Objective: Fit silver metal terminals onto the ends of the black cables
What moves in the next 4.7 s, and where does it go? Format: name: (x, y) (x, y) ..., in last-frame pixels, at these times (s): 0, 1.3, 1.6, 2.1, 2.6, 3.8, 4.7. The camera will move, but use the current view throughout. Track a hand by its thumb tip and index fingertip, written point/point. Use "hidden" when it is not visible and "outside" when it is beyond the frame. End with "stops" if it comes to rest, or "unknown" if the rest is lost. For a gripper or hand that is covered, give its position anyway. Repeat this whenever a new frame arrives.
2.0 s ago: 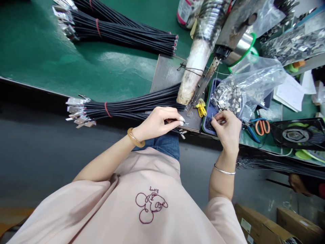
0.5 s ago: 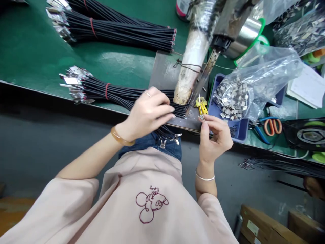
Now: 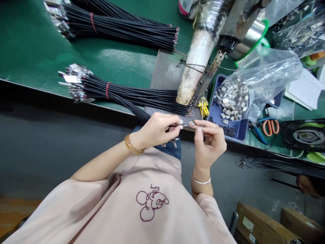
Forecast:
single black cable: (174, 126) (172, 122) (171, 120) (172, 118) (172, 119) (173, 118) (175, 118)
silver metal terminal: (192, 124) (194, 122) (190, 119) (190, 117) (190, 117) (189, 118) (191, 119)
left hand: (180, 126)/(179, 129) (182, 126)/(181, 129) (182, 122)/(182, 126) (184, 117)/(182, 122) (184, 119)/(182, 125) stops
right hand: (197, 129)/(199, 130) (196, 130)/(198, 130) (191, 129)/(191, 129) (188, 125)/(187, 127) (187, 126)/(186, 130) (189, 126)/(189, 127) (190, 126)/(192, 127)

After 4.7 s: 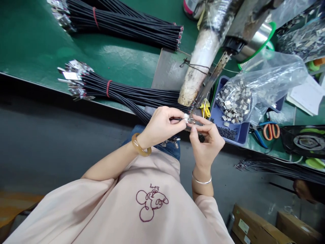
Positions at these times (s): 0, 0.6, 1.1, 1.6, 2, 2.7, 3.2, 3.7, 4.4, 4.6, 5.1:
single black cable: (175, 119) (169, 122) (170, 124) (171, 125) (171, 125) (171, 124) (171, 123) (172, 121) (172, 121) (173, 122) (171, 123)
silver metal terminal: (192, 121) (185, 127) (185, 130) (187, 129) (188, 129) (187, 127) (191, 124) (191, 119) (191, 118) (192, 120) (191, 124)
thin silver solder wire: (204, 111) (198, 114) hidden hidden hidden hidden (234, 121) (226, 129) stops
left hand: (185, 122)/(183, 128) (184, 125)/(183, 127) (182, 130)/(181, 132) (181, 129)/(180, 131) (181, 129)/(180, 131) (182, 129)/(181, 130) (185, 126)/(184, 128) (184, 120)/(184, 122) (185, 120)/(185, 121) (185, 121)/(184, 123) (183, 124)/(183, 124)
right hand: (191, 128)/(192, 129) (188, 128)/(189, 129) (186, 131)/(184, 135) (278, 52)/(270, 65) (262, 49)/(269, 56) unknown

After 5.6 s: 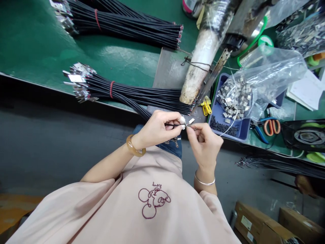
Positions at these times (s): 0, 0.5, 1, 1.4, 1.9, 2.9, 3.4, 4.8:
single black cable: (172, 125) (173, 125) (173, 122) (173, 123) (173, 124) (175, 120) (176, 119) hidden
thin silver solder wire: (233, 123) (231, 85) (235, 86) (229, 127) (227, 127) (226, 123) (227, 117) hidden
left hand: (182, 127)/(181, 130) (186, 129)/(185, 131) (185, 125)/(185, 126) (183, 125)/(182, 125) (183, 126)/(181, 127) (187, 119)/(186, 124) (188, 118)/(185, 124) (185, 127)/(182, 129)
right hand: (190, 127)/(190, 130) (223, 121)/(221, 124) (226, 119)/(226, 123) (197, 125)/(195, 124) (192, 125)/(190, 123) (194, 124)/(194, 126) (194, 124)/(194, 127) (226, 122)/(230, 126)

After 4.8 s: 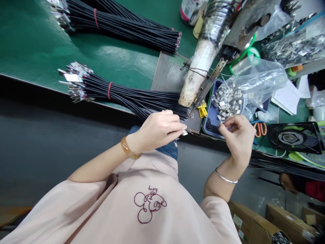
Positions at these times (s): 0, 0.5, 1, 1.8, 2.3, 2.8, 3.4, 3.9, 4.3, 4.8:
single black cable: hidden (172, 124) (173, 124) (172, 121) (173, 119) (173, 119) (172, 120) (174, 117) stops
silver metal terminal: (220, 120) (194, 125) (189, 125) (190, 119) (190, 117) (189, 118) (190, 121) (192, 117) stops
thin silver solder wire: hidden (220, 114) (218, 120) (215, 118) (214, 117) (218, 121) (218, 120) (217, 118) (217, 117) hidden
left hand: (183, 128)/(181, 130) (184, 125)/(182, 128) (186, 123)/(184, 126) (187, 121)/(185, 126) (187, 118)/(184, 124) (186, 119)/(184, 124) (182, 121)/(184, 127) (184, 119)/(186, 122) stops
right hand: (221, 124)/(224, 128) (196, 130)/(197, 129) (194, 132)/(193, 132) (192, 129)/(192, 130) (191, 127)/(191, 130) (189, 128)/(189, 132) (191, 127)/(191, 129) stops

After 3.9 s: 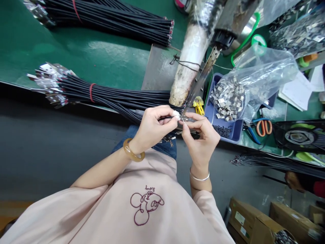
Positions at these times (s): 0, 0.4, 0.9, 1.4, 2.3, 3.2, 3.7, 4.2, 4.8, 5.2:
single black cable: (165, 118) (165, 119) (165, 118) (164, 117) (163, 123) (166, 123) (166, 121) (165, 124) (160, 131) (162, 129)
silver metal terminal: (184, 118) (184, 119) (184, 119) (185, 116) (179, 123) (183, 120) (183, 120) (182, 124) (178, 131) (180, 125)
left hand: (176, 120)/(178, 123) (177, 121)/(178, 126) (177, 120)/(179, 125) (176, 117)/(178, 123) (175, 122)/(176, 123) (176, 122)/(177, 122) (176, 120)/(177, 121) (175, 123)/(176, 125) (170, 133)/(174, 129) (172, 132)/(173, 132)
right hand: (184, 125)/(183, 127) (184, 128)/(185, 132) (184, 126)/(184, 130) (185, 123)/(183, 126) (181, 126)/(182, 130) (181, 125)/(181, 128) (183, 125)/(181, 129) (181, 129)/(180, 132) (192, 130)/(191, 129) (178, 132)/(178, 134)

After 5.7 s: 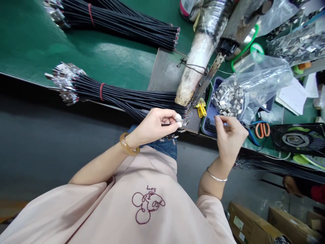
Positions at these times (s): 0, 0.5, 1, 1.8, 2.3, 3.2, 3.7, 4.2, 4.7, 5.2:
single black cable: (167, 124) (169, 123) (170, 121) (170, 117) (170, 123) (171, 124) hidden hidden hidden hidden
left hand: (180, 125)/(179, 128) (180, 126)/(180, 128) (181, 123)/(181, 129) (183, 119)/(185, 122) (182, 125)/(181, 127) (181, 127)/(183, 127) (182, 125)/(178, 126) (179, 127)/(175, 127) (179, 127)/(175, 128) (180, 128)/(179, 128)
right hand: (217, 118)/(214, 120) (190, 124)/(190, 122) (188, 124)/(187, 119) (190, 118)/(188, 113) (190, 124)/(188, 119) (212, 117)/(211, 118) (216, 120)/(217, 125) (190, 123)/(190, 122) (190, 124)/(190, 124) (188, 125)/(187, 126)

